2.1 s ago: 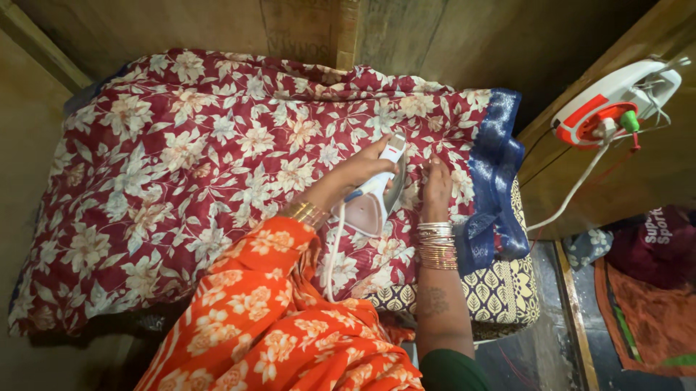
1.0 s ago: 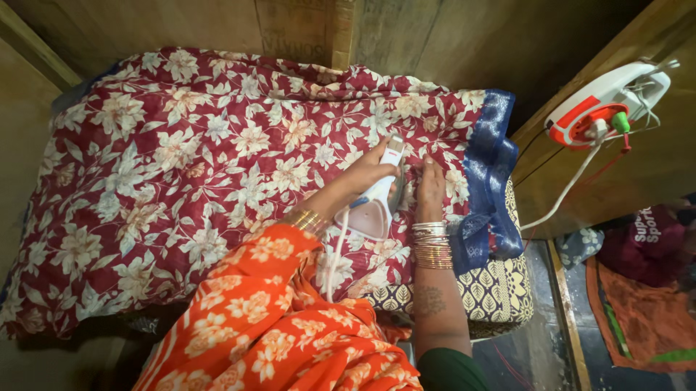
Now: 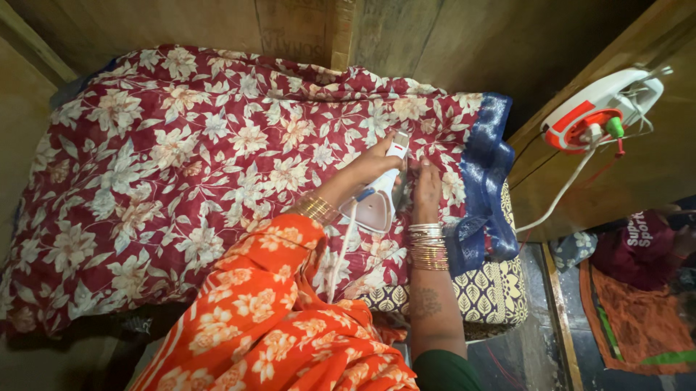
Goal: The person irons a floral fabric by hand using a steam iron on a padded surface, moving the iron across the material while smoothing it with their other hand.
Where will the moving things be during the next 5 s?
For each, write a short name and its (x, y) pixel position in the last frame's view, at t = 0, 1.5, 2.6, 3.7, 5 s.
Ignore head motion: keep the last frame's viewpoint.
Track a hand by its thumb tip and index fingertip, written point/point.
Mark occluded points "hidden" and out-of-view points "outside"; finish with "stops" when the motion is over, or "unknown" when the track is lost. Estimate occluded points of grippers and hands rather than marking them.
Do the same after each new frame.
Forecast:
white steam iron: (381, 186) (376, 194) (319, 189) (313, 190) (304, 204)
left hand: (402, 166)/(395, 132) (393, 175)/(391, 137) (330, 168)/(327, 136) (321, 167)/(306, 132) (316, 180)/(312, 147)
right hand: (426, 162)/(419, 160) (442, 159)/(423, 155) (429, 162)/(413, 161) (424, 163)/(409, 161) (352, 201)/(367, 165)

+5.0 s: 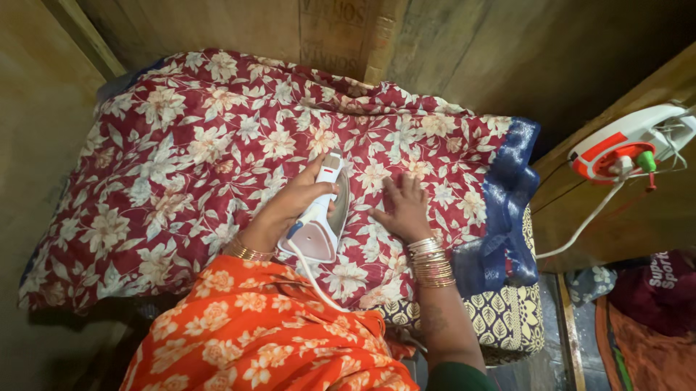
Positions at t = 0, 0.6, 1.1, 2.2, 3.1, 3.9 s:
white steam iron: (321, 211) (318, 163) (292, 193) (276, 190) (264, 201) (267, 166)
left hand: (336, 189)/(335, 156) (326, 136)/(322, 111) (296, 170)/(286, 138) (280, 165)/(281, 141) (271, 177)/(267, 146) (271, 137)/(265, 116)

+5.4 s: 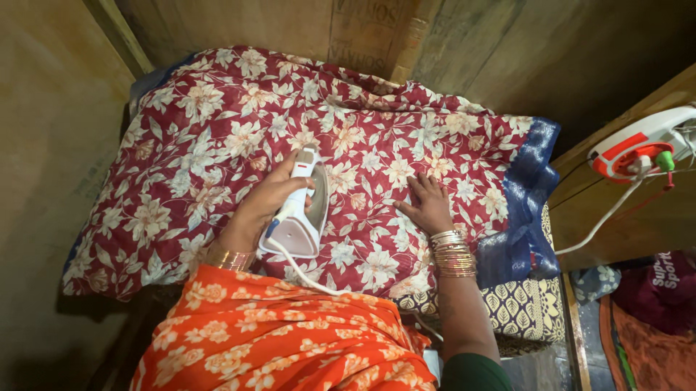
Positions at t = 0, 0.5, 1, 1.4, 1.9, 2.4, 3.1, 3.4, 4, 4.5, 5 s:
white steam iron: (300, 206) (307, 181) (320, 203) (330, 182) (328, 204) (339, 180) (355, 193) (346, 195) (339, 188) (344, 164) (372, 162)
left hand: (309, 181)/(308, 152) (317, 153)/(316, 126) (332, 180)/(328, 148) (341, 155)/(341, 134) (341, 182)/(340, 147) (352, 155)/(340, 123) (365, 167)/(351, 140) (330, 159)/(329, 142) (301, 162)/(290, 139) stops
right hand: (394, 205)/(410, 177) (393, 206)/(409, 178) (393, 205)/(409, 177) (392, 206)/(409, 178) (392, 207)/(409, 178) (392, 207)/(408, 178) (392, 203)/(409, 177) (392, 187)/(396, 167) (342, 174)/(351, 145) (347, 149)/(356, 121) (378, 147)/(391, 122)

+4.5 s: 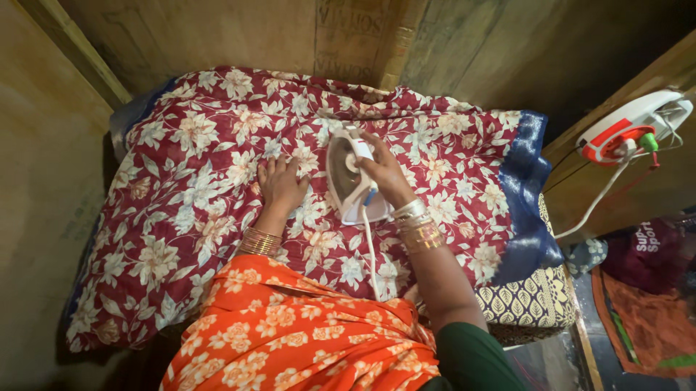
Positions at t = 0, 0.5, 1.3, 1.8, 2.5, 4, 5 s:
white steam iron: (352, 176) (379, 171) (407, 190) (407, 174) (414, 174) (423, 187) (408, 195)
left hand: (307, 178)/(295, 156) (307, 178)/(292, 158) (305, 178)/(292, 158) (305, 178)/(293, 158) (307, 178)/(294, 157) (311, 180)/(298, 160) (321, 184)/(308, 161)
right hand: (356, 162)/(361, 133) (386, 156)/(394, 131) (416, 177)/(425, 153) (416, 155)/(428, 136) (422, 153)/(435, 135) (430, 171)/(435, 149) (420, 184)/(417, 158)

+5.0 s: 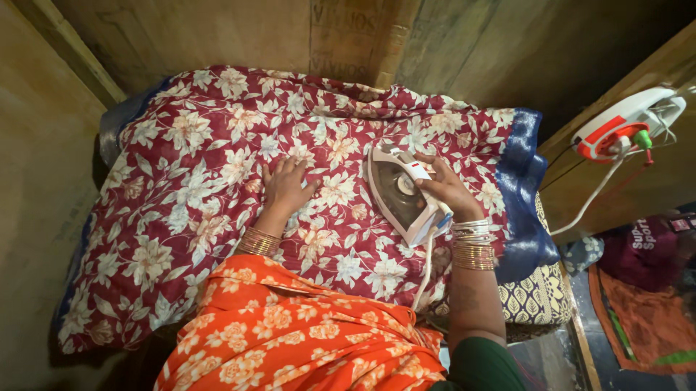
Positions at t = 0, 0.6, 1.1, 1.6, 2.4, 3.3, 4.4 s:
white steam iron: (406, 194) (377, 165) (379, 191) (353, 159) (343, 169) (347, 191) (367, 207)
left hand: (318, 183)/(304, 159) (316, 182)/(304, 158) (315, 181)/(301, 159) (309, 174)/(295, 154) (304, 170)/(295, 154) (302, 171)/(296, 155) (298, 170)/(290, 149)
right hand: (418, 184)/(415, 157) (384, 145)/(389, 124) (387, 177)/(384, 150) (358, 138)/(359, 115) (349, 150)/(346, 128) (355, 173)/(349, 151) (372, 195)/(375, 167)

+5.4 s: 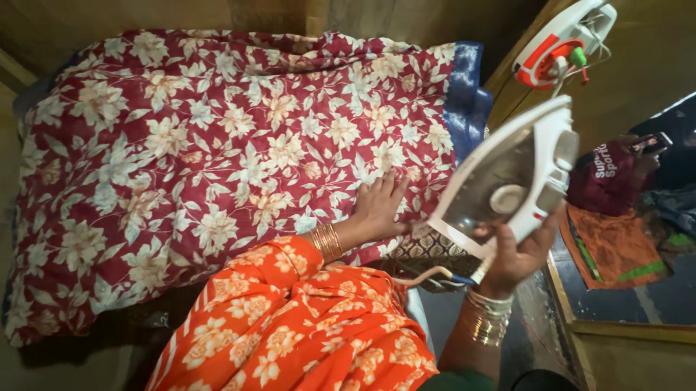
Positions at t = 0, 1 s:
white steam iron: (511, 185) (511, 138)
maroon floral fabric with blue border: (241, 157) (194, 144)
left hand: (412, 231)/(407, 175) (77, 155)/(72, 148)
right hand: (501, 225)/(555, 201) (497, 174)/(539, 147)

